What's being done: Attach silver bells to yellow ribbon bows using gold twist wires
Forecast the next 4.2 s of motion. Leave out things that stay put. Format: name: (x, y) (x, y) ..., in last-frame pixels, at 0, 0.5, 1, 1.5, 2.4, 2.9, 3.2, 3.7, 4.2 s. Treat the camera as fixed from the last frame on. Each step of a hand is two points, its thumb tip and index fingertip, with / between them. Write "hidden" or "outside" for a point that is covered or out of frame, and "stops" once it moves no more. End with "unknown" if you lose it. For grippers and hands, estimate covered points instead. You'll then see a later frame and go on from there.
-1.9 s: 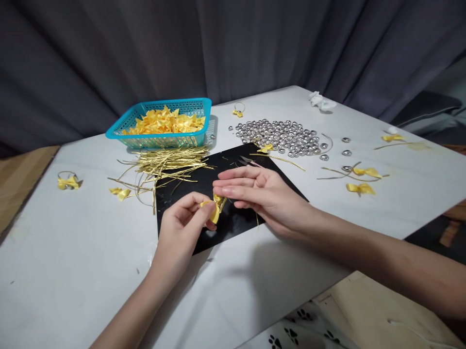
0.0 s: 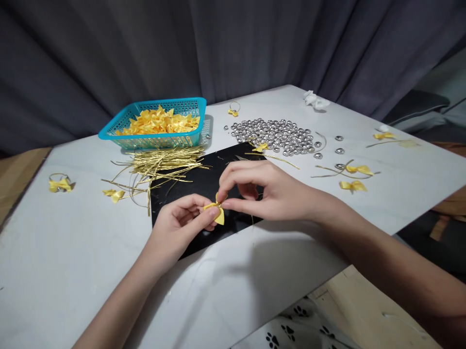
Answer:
yellow ribbon bow with silver bell and gold loop: (217, 210) (217, 207) (215, 205) (215, 204) (208, 200) (214, 208) stops
left hand: (221, 208)/(216, 213) (221, 210)/(215, 214) (219, 210)/(214, 212) (220, 212)/(214, 212) (209, 196)/(204, 191) (217, 203)/(216, 200) (213, 200)/(212, 198) (216, 201)/(214, 199) (218, 203)/(212, 201)

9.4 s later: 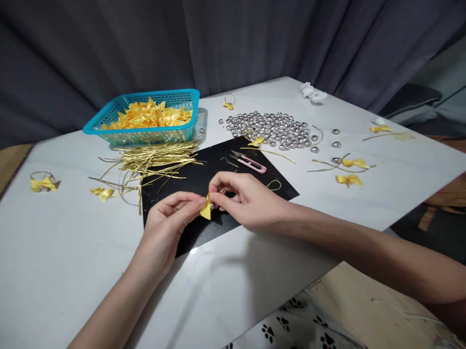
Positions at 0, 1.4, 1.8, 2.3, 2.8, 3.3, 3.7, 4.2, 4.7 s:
yellow ribbon bow with silver bell and gold loop: (207, 207) (206, 208) (203, 208) (192, 196) (185, 191) (191, 194) (193, 196) (193, 197) (202, 201)
thin yellow thread with needle: (274, 186) (274, 186) (274, 186) (274, 186) (274, 186) (259, 197) (257, 201) (258, 202) (265, 236)
left hand: (208, 199)/(202, 201) (211, 202)/(194, 204) (206, 206)/(186, 207) (191, 196)/(165, 202) (181, 189)/(162, 197) (190, 194)/(162, 205) (190, 194)/(166, 207) (190, 194)/(166, 208) (199, 197)/(172, 214)
right hand: (211, 197)/(212, 200) (211, 200)/(213, 204) (209, 202)/(213, 204) (233, 173)/(231, 170) (288, 165)/(278, 164) (263, 228)/(245, 219) (288, 234)/(256, 226) (268, 239)/(251, 222) (310, 295)/(283, 278)

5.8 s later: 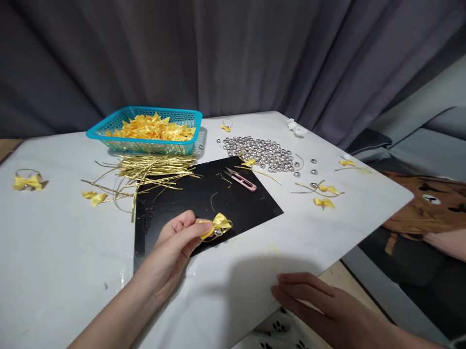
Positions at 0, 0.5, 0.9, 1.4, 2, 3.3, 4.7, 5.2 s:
thin yellow thread with needle: (275, 260) (274, 265) (232, 262) (231, 262) (231, 263) stops
left hand: (213, 223)/(183, 233) (208, 224)/(181, 232) (206, 223)/(182, 231) (204, 223)/(187, 227) (205, 223)/(186, 226) (201, 225)/(195, 219) (207, 225)/(188, 230) (204, 225)/(191, 229)
right hand: (306, 305)/(270, 295) (284, 274)/(270, 279) (229, 231)/(223, 236) (229, 227)/(217, 228) (228, 228)/(216, 229) (225, 229)/(210, 230) (223, 231)/(211, 226) (223, 234)/(212, 225)

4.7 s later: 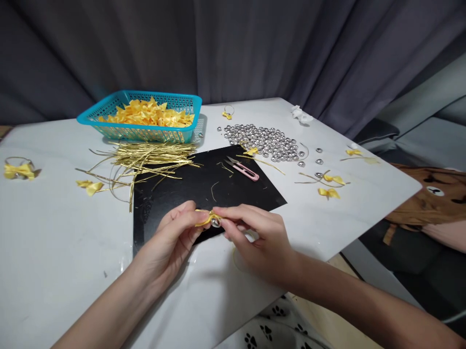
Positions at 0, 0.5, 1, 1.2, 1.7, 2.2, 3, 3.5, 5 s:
left hand: (208, 215)/(188, 219) (205, 215)/(190, 218) (213, 213)/(182, 224) (214, 212)/(183, 222) (214, 214)/(182, 224) (210, 214)/(186, 222) (210, 215)/(180, 225) (211, 217)/(187, 225) (213, 214)/(183, 228)
right hand: (225, 221)/(212, 216) (225, 223)/(213, 214) (228, 223)/(217, 223) (227, 223)/(216, 223) (229, 223)/(218, 223) (229, 222)/(220, 225) (231, 226)/(221, 229) (230, 228)/(222, 228) (231, 224)/(217, 225)

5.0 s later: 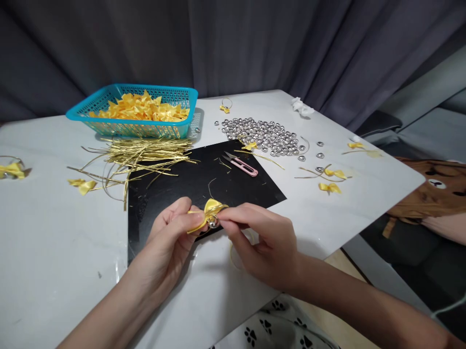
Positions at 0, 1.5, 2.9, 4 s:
right hand: (227, 222)/(213, 224) (225, 226)/(209, 219) (224, 227)/(216, 211) (230, 225)/(227, 231)

